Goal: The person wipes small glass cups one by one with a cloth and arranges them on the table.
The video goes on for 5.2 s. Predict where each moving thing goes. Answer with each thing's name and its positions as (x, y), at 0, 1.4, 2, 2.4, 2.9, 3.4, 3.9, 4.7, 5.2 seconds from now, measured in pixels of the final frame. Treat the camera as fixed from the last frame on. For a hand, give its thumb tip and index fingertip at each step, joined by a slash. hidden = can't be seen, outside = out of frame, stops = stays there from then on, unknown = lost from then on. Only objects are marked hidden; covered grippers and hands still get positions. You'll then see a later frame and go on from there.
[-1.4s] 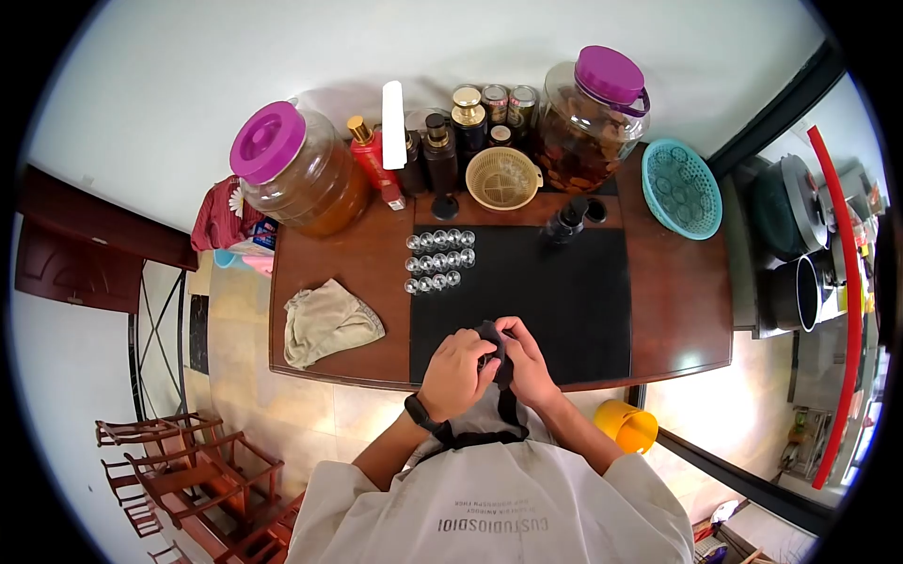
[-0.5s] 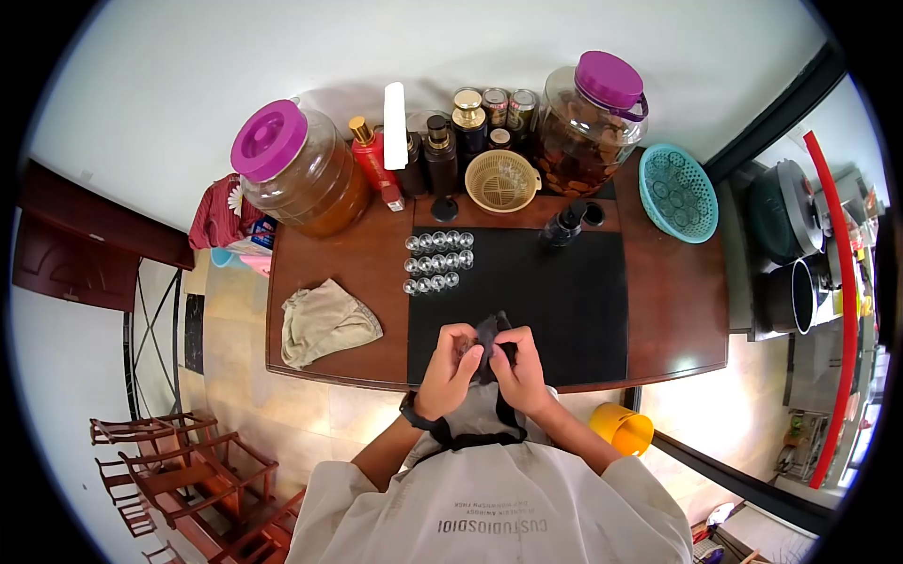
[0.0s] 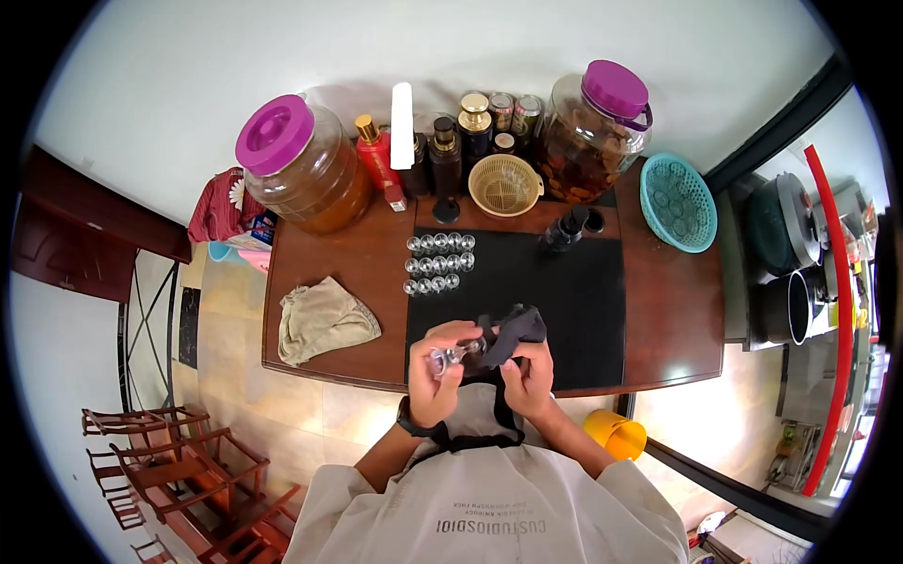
dark grey cloth: (511, 333) (489, 357) (485, 352) (484, 343) (471, 368) (471, 360) (456, 357) (471, 372) (480, 385)
small clear glass cup: (451, 357) hidden (467, 348) (457, 339) (451, 341) (445, 343) (430, 333) (467, 367) (470, 361)
left hand: (462, 369)/(456, 341) (481, 338)/(486, 327) (485, 350)/(479, 337) (469, 334)/(466, 334) (475, 347)/(470, 343) (464, 329)/(459, 334) (420, 315)/(433, 321) (459, 332)/(460, 330) (474, 346)/(478, 341)
right hand: (497, 358)/(505, 350) (478, 354)/(482, 342) (488, 343)/(486, 343) (480, 345)/(485, 335) (480, 347)/(472, 353) (476, 350)/(471, 342) (473, 359)/(469, 342) (474, 373)/(472, 350) (478, 368)/(471, 355)

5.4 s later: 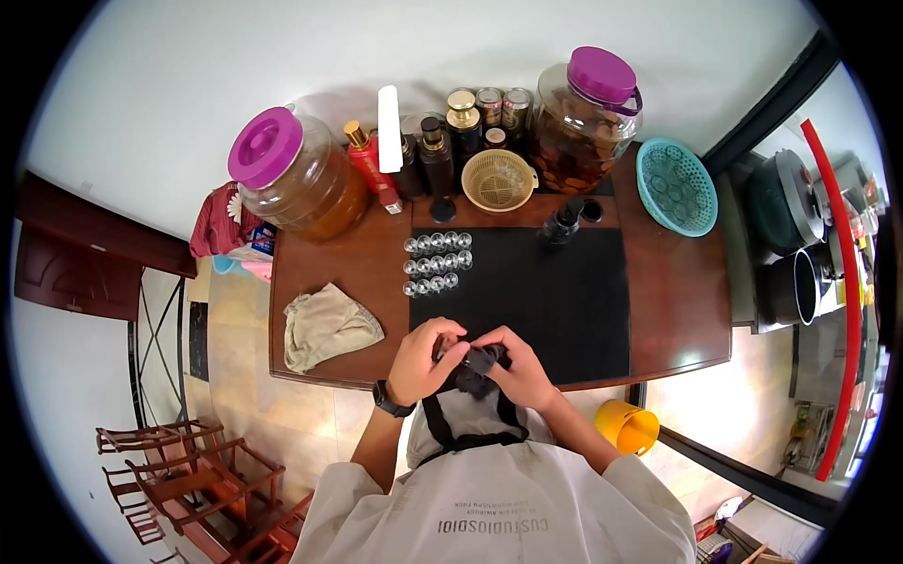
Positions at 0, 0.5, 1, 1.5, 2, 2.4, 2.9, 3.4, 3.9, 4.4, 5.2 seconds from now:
dark grey cloth: (474, 372) (483, 397) (493, 362) (546, 330) (552, 331) (552, 331) (553, 329) (552, 328) (553, 328) (553, 327) (551, 316)
small clear glass cup: (468, 357) (462, 365) (457, 372) (457, 344) (454, 334) (459, 332) (470, 289) (465, 281) stops
left hand: (462, 344)/(464, 334) (470, 367)/(477, 360) (467, 384)/(472, 356) (464, 353)/(460, 340) (456, 342)/(450, 328) (459, 367)/(462, 342) (476, 329)/(471, 299) (476, 320)/(471, 290) (477, 317)/(470, 287) (479, 332)/(483, 307) (498, 176)/(497, 161)
right hand: (480, 366)/(477, 345) (483, 367)/(468, 355) (489, 375)/(480, 362) (568, 311)/(568, 312) (552, 341)/(560, 338) (551, 341)/(559, 337) (552, 339)/(560, 336) (552, 339)/(560, 337) (552, 339)/(560, 337) (551, 339)/(560, 337) (549, 331)/(556, 325)

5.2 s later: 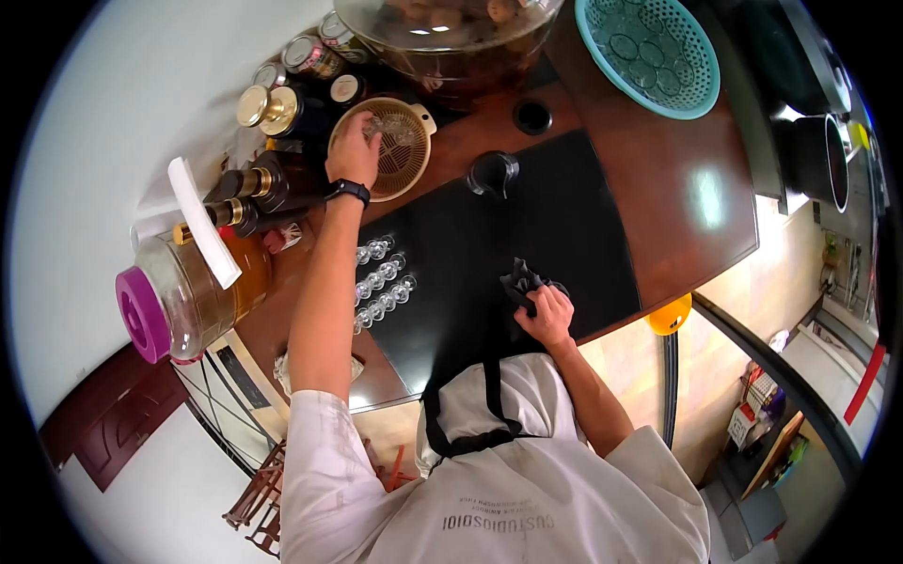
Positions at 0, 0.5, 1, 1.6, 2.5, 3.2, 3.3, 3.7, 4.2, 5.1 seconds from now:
dark grey cloth: (523, 286) (520, 289) (439, 397) (451, 445) (439, 460) (442, 446) (441, 444) (434, 440) (439, 432) (442, 425)
small clear glass cup: (371, 128) (325, 312) (431, 405) (435, 453) (420, 450) (417, 443) (417, 445) (409, 447) (409, 444) (417, 440)
left hand: (377, 136)/(366, 117) (338, 304)/(323, 291) (439, 410)/(425, 398) (451, 457)/(434, 446) (434, 450)/(414, 444) (431, 442)/(413, 438) (429, 442)/(413, 441) (425, 447)/(410, 436) (429, 442)/(413, 434) (433, 440)/(416, 431)
right hand: (527, 304)/(533, 298) (524, 303)/(531, 295) (466, 405)/(456, 397) (458, 454)/(440, 441) (462, 463)/(444, 461) (447, 460)/(438, 450) (448, 460)/(438, 450) (444, 451)/(434, 444) (440, 440)/(432, 434) (439, 430)/(430, 426)

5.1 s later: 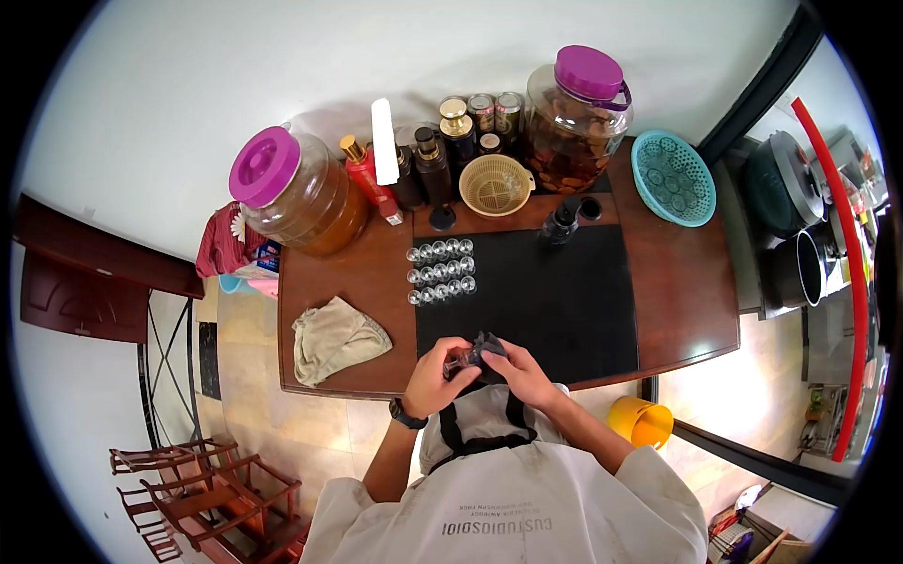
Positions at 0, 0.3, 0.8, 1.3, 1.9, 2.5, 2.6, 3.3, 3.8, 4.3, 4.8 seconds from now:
left hand: (474, 367)/(465, 349) (478, 361)/(471, 347) (481, 363)/(474, 347) (481, 366)/(473, 350) (483, 361)/(474, 346) (483, 366)/(473, 350) (482, 367)/(473, 350) (482, 369)/(474, 351) (479, 364)/(473, 348) (477, 362)/(473, 346) (476, 360)/(476, 334)

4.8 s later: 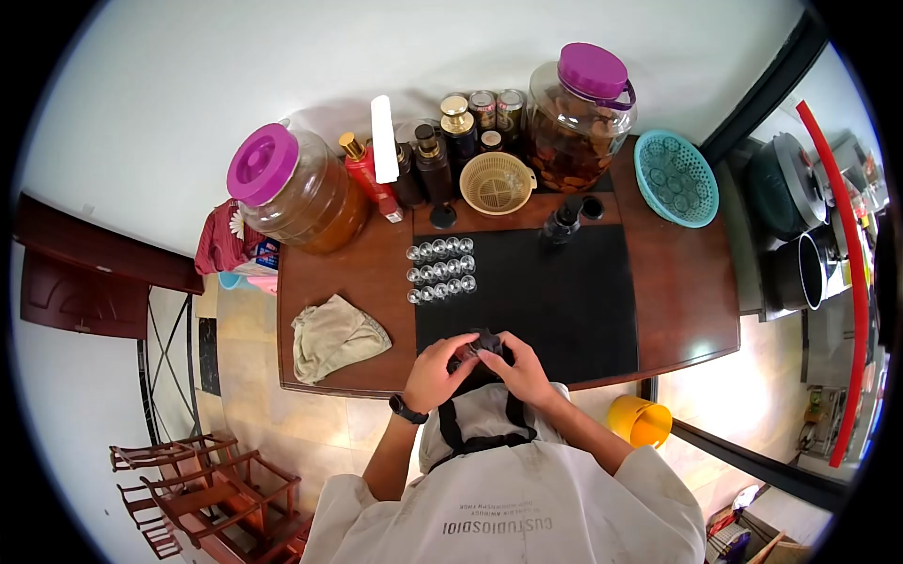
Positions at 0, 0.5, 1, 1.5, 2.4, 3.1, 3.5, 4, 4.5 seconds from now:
dark grey cloth: (487, 348) (474, 344) (485, 354) (486, 351) (490, 347) (483, 393) (494, 362) (468, 344) (491, 370)
small clear glass cup: (466, 352) (446, 352) (468, 359) (472, 361) (492, 334) (495, 389) (485, 378) hidden hidden
left hand: (475, 362)/(476, 336) (460, 348)/(447, 339) (478, 357)/(468, 350) (463, 336)/(461, 349) (492, 350)/(477, 338) (488, 371)/(486, 358) (480, 350)/(467, 355) (451, 329)/(445, 338) (482, 351)/(474, 353)
right hand: (483, 353)/(487, 354) (481, 360)/(475, 345) (484, 353)/(485, 349) (480, 369)/(484, 361) (502, 342)/(488, 330) (492, 369)/(468, 376) (482, 365)/(470, 368) (477, 363)/(470, 349) (485, 344)/(484, 348)

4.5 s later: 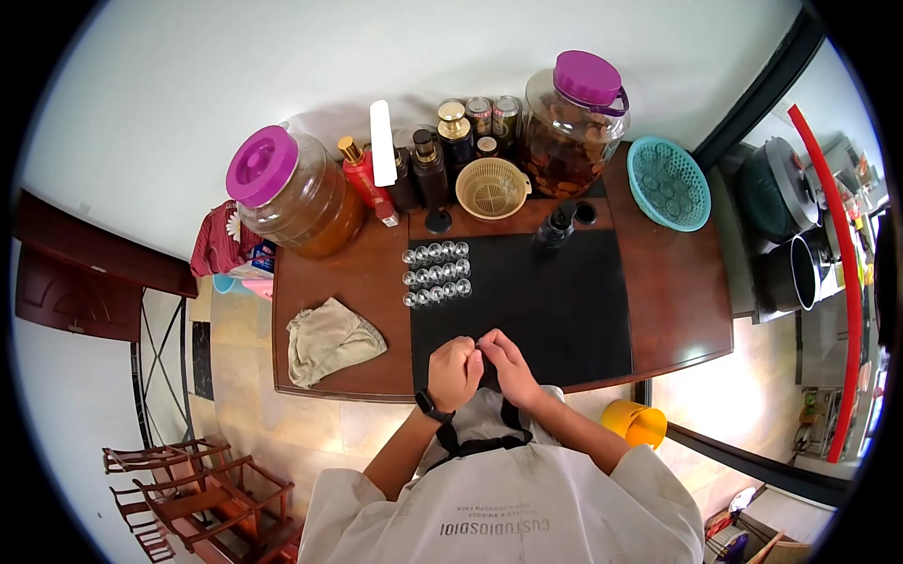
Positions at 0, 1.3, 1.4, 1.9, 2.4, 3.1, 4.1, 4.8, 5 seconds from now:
dark grey cloth: (487, 371) (519, 354) (517, 354) (517, 353) (517, 349) (518, 347) (519, 324) (486, 354) (489, 359)
small clear glass cup: hidden (483, 321) (485, 302) (476, 244) stops
small clear glass cup: hidden hidden hidden hidden hidden (502, 196) (481, 318) (462, 353) (463, 360)
left hand: (478, 350)/(471, 353) (487, 325)/(484, 321) (490, 301)/(489, 295) (479, 248)/(479, 239) (474, 257)/(478, 244) (506, 200)/(507, 188) (479, 330)/(480, 305) (478, 355)/(468, 343) (474, 354)/(468, 349)
right hand: (481, 345)/(480, 349) (546, 324)/(541, 338) (541, 332)/(539, 345) (543, 326)/(541, 337) (542, 322)/(541, 334) (540, 322)/(540, 333) (525, 326)/(540, 310) (492, 377)/(500, 344) (488, 376)/(499, 347)

